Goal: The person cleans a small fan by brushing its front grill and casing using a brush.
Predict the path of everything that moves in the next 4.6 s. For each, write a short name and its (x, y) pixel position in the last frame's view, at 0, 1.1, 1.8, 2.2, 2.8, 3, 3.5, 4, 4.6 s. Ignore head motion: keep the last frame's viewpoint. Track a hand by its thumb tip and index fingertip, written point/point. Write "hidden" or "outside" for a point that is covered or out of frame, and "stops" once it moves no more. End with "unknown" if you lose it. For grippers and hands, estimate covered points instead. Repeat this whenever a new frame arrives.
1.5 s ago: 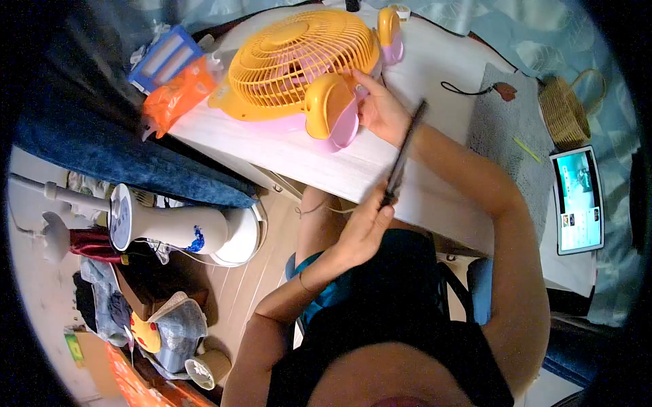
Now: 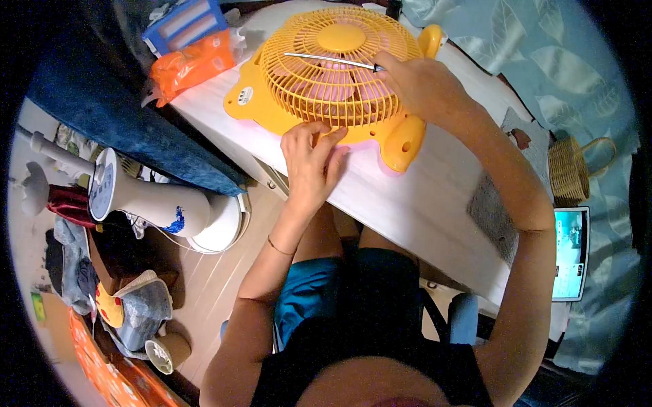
yellow and pink fan: (334, 77) (338, 68) (337, 74) (339, 74) (343, 75) (342, 73) (340, 71) (343, 69) (348, 68)
thin black-handled brush: (351, 63) (363, 50) (350, 63) (360, 43) (364, 40) (347, 74) (350, 55) (353, 47) (363, 42)
left hand: (343, 152)/(341, 132) (329, 137)/(332, 121) (325, 134)/(332, 120) (325, 132)/(332, 119) (322, 131)/(329, 118) (321, 132)/(329, 118) (355, 158)/(361, 128) (260, 118)/(243, 103) (229, 111)/(221, 104)
right hand: (383, 76)/(388, 65) (401, 58)/(390, 46) (391, 72)/(388, 67) (397, 66)/(386, 58) (404, 57)/(389, 43) (394, 85)/(377, 71) (394, 70)/(381, 52) (396, 58)/(386, 46) (406, 56)/(396, 43)

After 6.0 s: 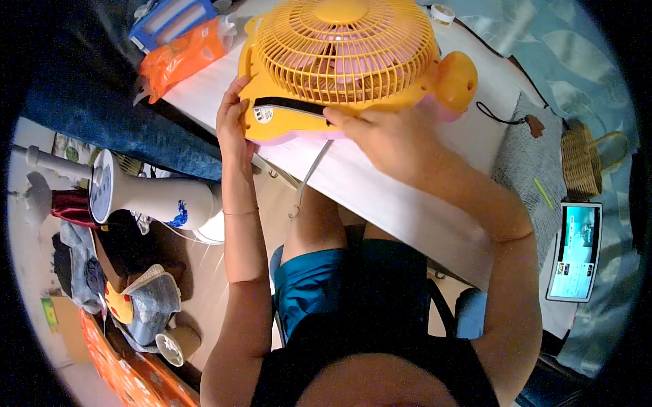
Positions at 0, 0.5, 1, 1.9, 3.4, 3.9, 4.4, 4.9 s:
yellow and pink fan: (341, 59) (341, 59) (342, 61) (343, 62) (349, 62) (359, 62) (352, 63) (347, 63)
thin black-handled brush: (306, 107) (311, 78) (342, 55) (353, 36) (348, 49) (369, 26) (358, 40) (348, 66)
right hand: (358, 130)/(334, 110) (373, 113)/(350, 83) (404, 61)/(386, 44) (409, 45)/(389, 31) (404, 59)/(388, 43) (412, 49)/(401, 27) (412, 54)/(395, 36) (407, 63)/(384, 47)

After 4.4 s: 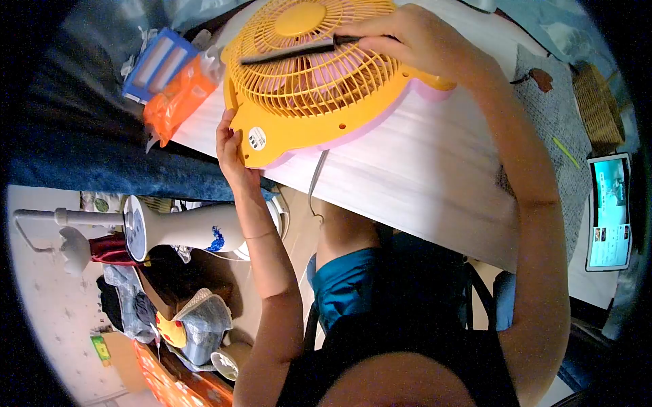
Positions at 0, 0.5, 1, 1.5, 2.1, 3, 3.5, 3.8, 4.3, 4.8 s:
thin black-handled brush: (308, 49) (305, 78) (323, 121) (316, 118) (310, 107) (307, 111) (340, 26) (326, 47) (273, 46) (258, 80)
right hand: (367, 43)/(345, 30) (361, 55)/(335, 46) (385, 102)/(351, 96) (381, 110)/(349, 100) (380, 99)/(348, 90) (372, 110)/(344, 98) (396, 32)/(371, 13) (391, 51)/(367, 35) (323, 52)/(306, 35) (315, 76)/(287, 56)

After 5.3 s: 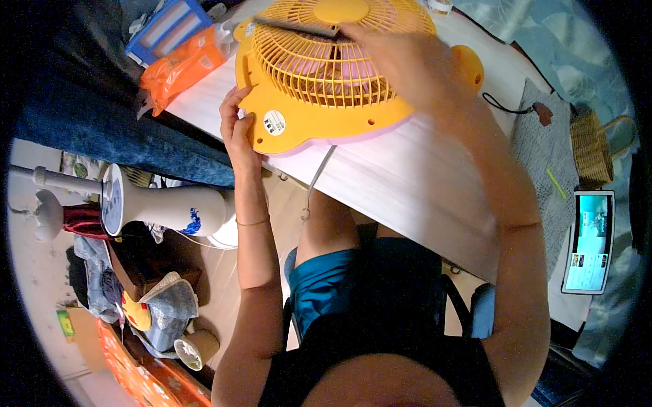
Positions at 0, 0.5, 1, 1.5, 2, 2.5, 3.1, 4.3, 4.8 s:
thin black-handled brush: (311, 32) (338, 14) (322, 34) (293, 84) (284, 75) (288, 76) (332, 13) (339, 4) outside
right hand: (367, 54)/(349, 29) (386, 38)/(365, 16) (377, 49)/(356, 32) (359, 83)/(330, 61) (358, 110)/(322, 84) (357, 108)/(330, 84) (378, 51)/(356, 27) (391, 48)/(367, 24) (407, 32)/(385, 9)

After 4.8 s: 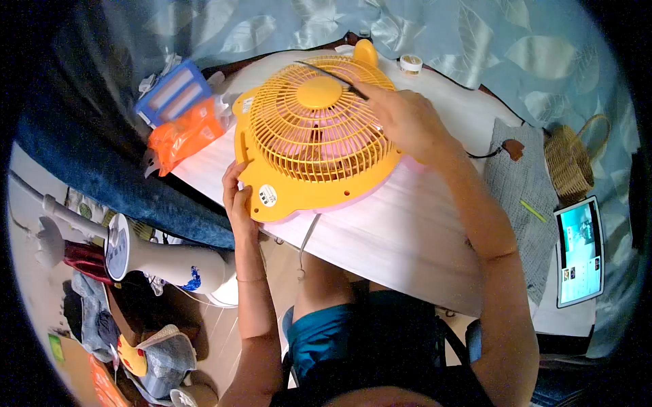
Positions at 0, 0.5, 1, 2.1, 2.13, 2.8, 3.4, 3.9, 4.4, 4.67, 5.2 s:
yellow and pink fan: (321, 130) (322, 127) (326, 130) (324, 127) (325, 127) (332, 124) (336, 116) (335, 120) (332, 117) (333, 116) (338, 117)
thin black-handled brush: (336, 77) (343, 86) (326, 97) (286, 166) (284, 173) (311, 116) (297, 153) (314, 108) (305, 102) (325, 83) (296, 141)
left hand: (248, 190)/(246, 164) (236, 189)/(216, 173) (263, 173)/(252, 157) (274, 199)/(254, 177) (274, 199)/(254, 177) (265, 173)/(254, 156) (262, 170)/(258, 155) (264, 174)/(259, 156) (289, 164)/(241, 149) (293, 159)/(243, 146) (283, 157)/(245, 151)
right hand: (369, 113)/(352, 93) (387, 104)/(371, 89) (370, 116)/(352, 96) (341, 175)/(319, 156) (342, 169)/(321, 151) (354, 143)/(337, 122) (344, 161)/(323, 143) (352, 133)/(332, 115) (353, 126)/(342, 101) (373, 106)/(366, 87) (341, 165)/(322, 144)

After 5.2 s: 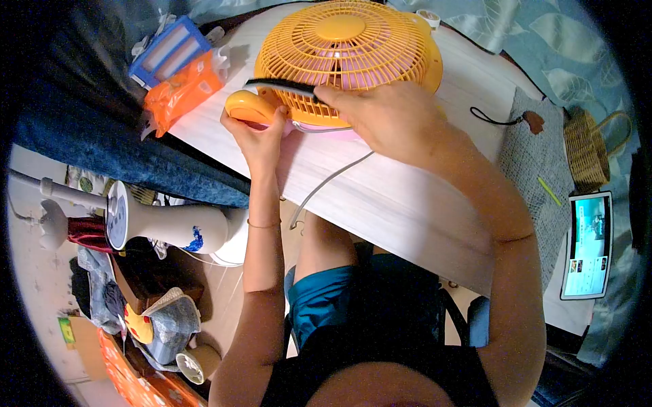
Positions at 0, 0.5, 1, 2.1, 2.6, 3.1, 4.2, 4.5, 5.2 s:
thin black-handled brush: (295, 86) (299, 89) (307, 76) (339, 38) (330, 47) (299, 95) (304, 80) (307, 81) (311, 85)
right hand: (348, 114)/(326, 91) (355, 111)/(343, 93) (361, 92)/(342, 71) (382, 59)/(372, 37) (375, 69)/(361, 46) (351, 109)/(345, 92) (355, 100)/(350, 81) (361, 103)/(356, 87) (368, 102)/(361, 82)

